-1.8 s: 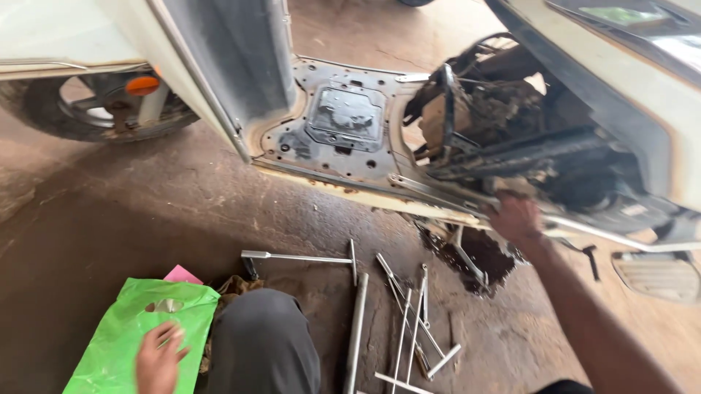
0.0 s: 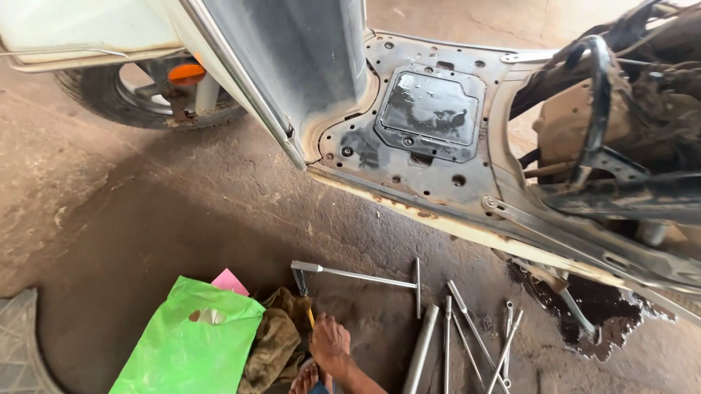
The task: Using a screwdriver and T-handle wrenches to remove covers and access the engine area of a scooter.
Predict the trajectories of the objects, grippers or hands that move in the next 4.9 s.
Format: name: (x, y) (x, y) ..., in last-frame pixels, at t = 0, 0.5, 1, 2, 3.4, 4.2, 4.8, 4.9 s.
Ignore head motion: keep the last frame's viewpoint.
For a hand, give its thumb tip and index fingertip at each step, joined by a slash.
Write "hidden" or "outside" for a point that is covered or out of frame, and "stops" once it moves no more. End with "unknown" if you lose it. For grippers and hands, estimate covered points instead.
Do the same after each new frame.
yellow-shaft screwdriver with black handle: (310, 317) (344, 302) (467, 301) (367, 214) (439, 209) (482, 189) (486, 191) (514, 181)
right hand: (309, 335)/(321, 322) (366, 318)/(370, 322) (512, 343)/(508, 365) (392, 232)/(374, 251) (514, 215)/(503, 199) (544, 187)/(525, 185) (536, 177)/(511, 171) (501, 180)/(476, 179)

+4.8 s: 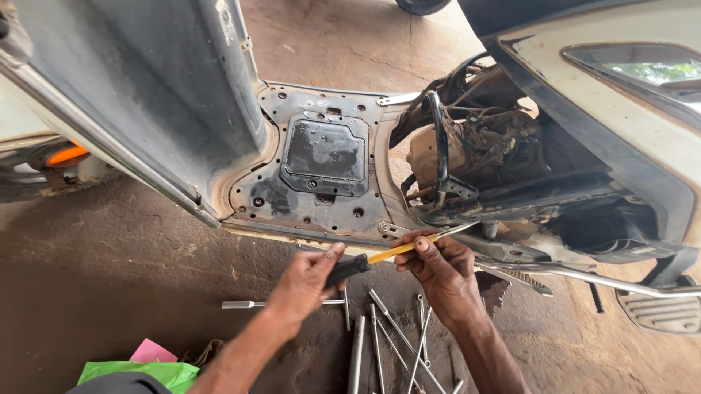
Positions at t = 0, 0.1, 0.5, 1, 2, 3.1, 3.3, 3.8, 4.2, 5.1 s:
yellow-shaft screwdriver with black handle: (392, 253) (410, 242) (374, 244) (371, 212) (319, 166) (322, 162) (321, 162) (322, 161) (325, 165) (330, 173)
left hand: (343, 252)/(345, 282) (354, 254)/(360, 285) (347, 276)/(348, 259) (352, 219)/(349, 215) (296, 192)/(295, 180) (317, 173)/(326, 154) (316, 174)/(323, 154) (320, 181)/(318, 163) (314, 168)/(325, 152) (314, 170)/(313, 170)
right hand: (421, 243)/(406, 239) (400, 247)/(384, 244) (393, 259)/(387, 273) (387, 215)/(385, 203) (314, 141)/(327, 143) (315, 137)/(327, 140) (315, 135)/(325, 136) (320, 85)/(326, 120) (327, 86)/(313, 124) (330, 167)/(354, 161)

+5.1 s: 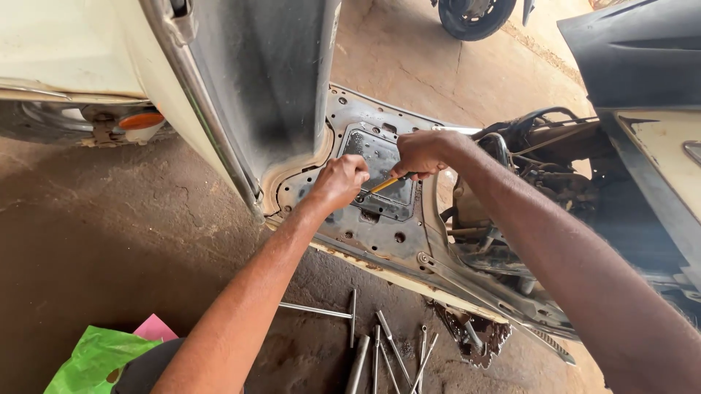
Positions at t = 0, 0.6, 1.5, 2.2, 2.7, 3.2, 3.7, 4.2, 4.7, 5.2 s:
yellow-shaft screwdriver with black handle: (387, 183) (376, 174) (375, 174) (373, 172) (373, 172) (375, 179) (376, 179) (374, 178) (378, 181) (380, 189)
left hand: (368, 175)/(364, 174) (369, 181)/(371, 181) (376, 180)/(376, 178) (374, 178)/(375, 180) (372, 177)/(373, 177) (359, 178)/(361, 171) (358, 174)/(360, 167) (352, 171)/(356, 164) (349, 169)/(353, 160) (350, 166)/(353, 155)
right hand: (389, 178)/(414, 176) (379, 170)/(396, 159) (380, 178)/(395, 165) (381, 171)/(396, 164) (379, 165)/(384, 161) (384, 178)/(400, 167) (386, 183)/(394, 166) (393, 166)/(400, 161) (387, 179)/(399, 165) (396, 188)/(404, 185)

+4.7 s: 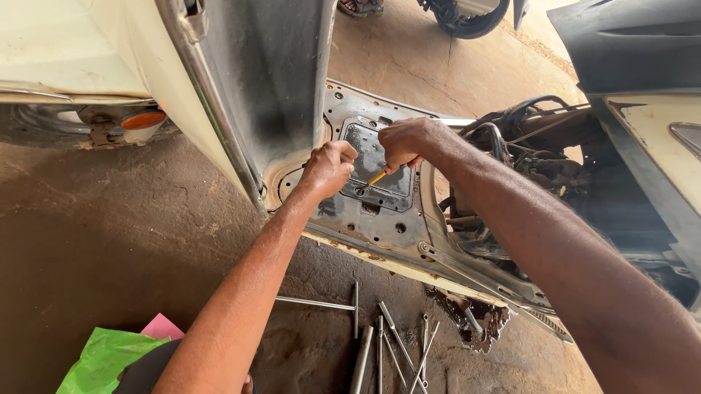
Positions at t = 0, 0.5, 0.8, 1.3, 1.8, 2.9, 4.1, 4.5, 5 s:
yellow-shaft screwdriver with black handle: (379, 177) (381, 185) (409, 205) (434, 164) (411, 123) (390, 115) (426, 167) (374, 210) (339, 356)
left hand: (349, 167)/(353, 157) (350, 163)/(354, 153) (351, 159)/(355, 150) (376, 218)/(378, 215) (334, 233)/(340, 216) (329, 240)/(339, 207) (336, 238)/(332, 214) (373, 334)/(369, 325) (337, 281)/(324, 268)
right hand: (387, 175)/(399, 161) (396, 184)/(404, 181) (429, 217)/(421, 210) (450, 184)/(451, 172) (425, 124)/(423, 115) (405, 103)/(408, 106) (438, 180)/(440, 177) (391, 229)/(393, 217) (346, 372)/(344, 374)

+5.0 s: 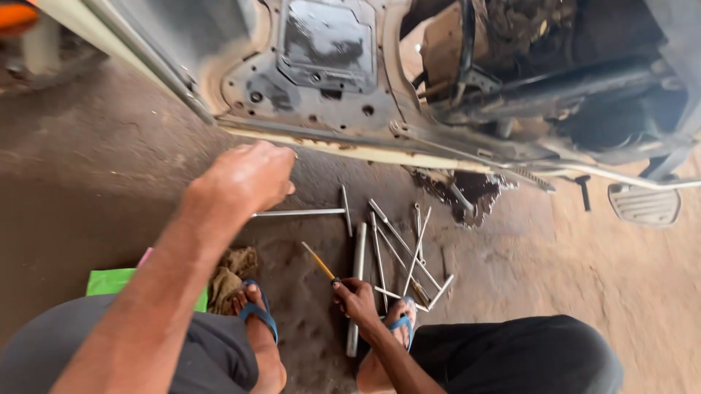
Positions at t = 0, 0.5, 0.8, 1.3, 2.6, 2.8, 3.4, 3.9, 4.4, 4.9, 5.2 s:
thick steel pipe: (357, 287) (357, 287) (359, 266) (346, 261) stops
steel T-handle socket wrench: (379, 263) (379, 263) (379, 263) (379, 263) (358, 246) (360, 264) stops
screwdriver with dark amber handle: (414, 285) (414, 285) (414, 285) (414, 285) (414, 285) (414, 285) (414, 285) (401, 272) (430, 242) (550, 120) (530, 54)
left hand: (291, 190)/(275, 181) (302, 190)/(288, 172) (307, 187)/(297, 169) (312, 188)/(301, 172) (316, 189)/(310, 180) (314, 191)/(308, 178) (307, 192)/(301, 172) (308, 187)/(305, 176) (324, 176)/(329, 171) (409, 136)/(412, 129) (433, 98)/(420, 108)
right hand: (337, 282)/(336, 284) (348, 297)/(360, 291) (339, 298)/(354, 292) (379, 290)/(389, 284) (347, 286)/(352, 272) (360, 281)/(361, 273) (398, 282)/(408, 278) (400, 291)/(403, 290) (440, 258)/(444, 259) (508, 101)/(536, 55) (484, 48)/outside

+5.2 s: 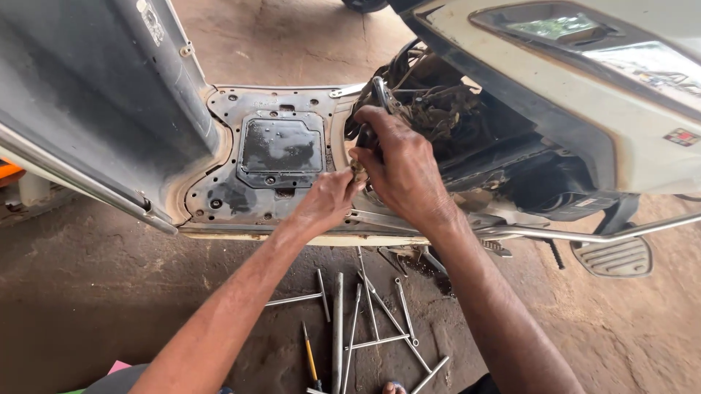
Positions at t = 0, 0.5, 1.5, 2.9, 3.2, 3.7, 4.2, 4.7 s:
screwdriver with dark amber handle: (361, 156) (365, 149) (363, 151) (342, 144) (332, 152) (350, 139) (390, 173) (518, 241)
left hand: (363, 180)/(357, 188) (363, 174)/(362, 185) (365, 176)/(364, 184) (348, 178)/(349, 187) (346, 179)/(352, 183) (352, 194)/(358, 189) (368, 197)/(372, 207) (428, 247)/(434, 228)
right hand: (357, 149)/(362, 113) (360, 140)/(365, 103) (354, 139)/(363, 110) (335, 103)/(339, 124) (333, 91)/(331, 121) (331, 108)/(335, 138) (372, 150)/(372, 168) (509, 268)/(507, 253)

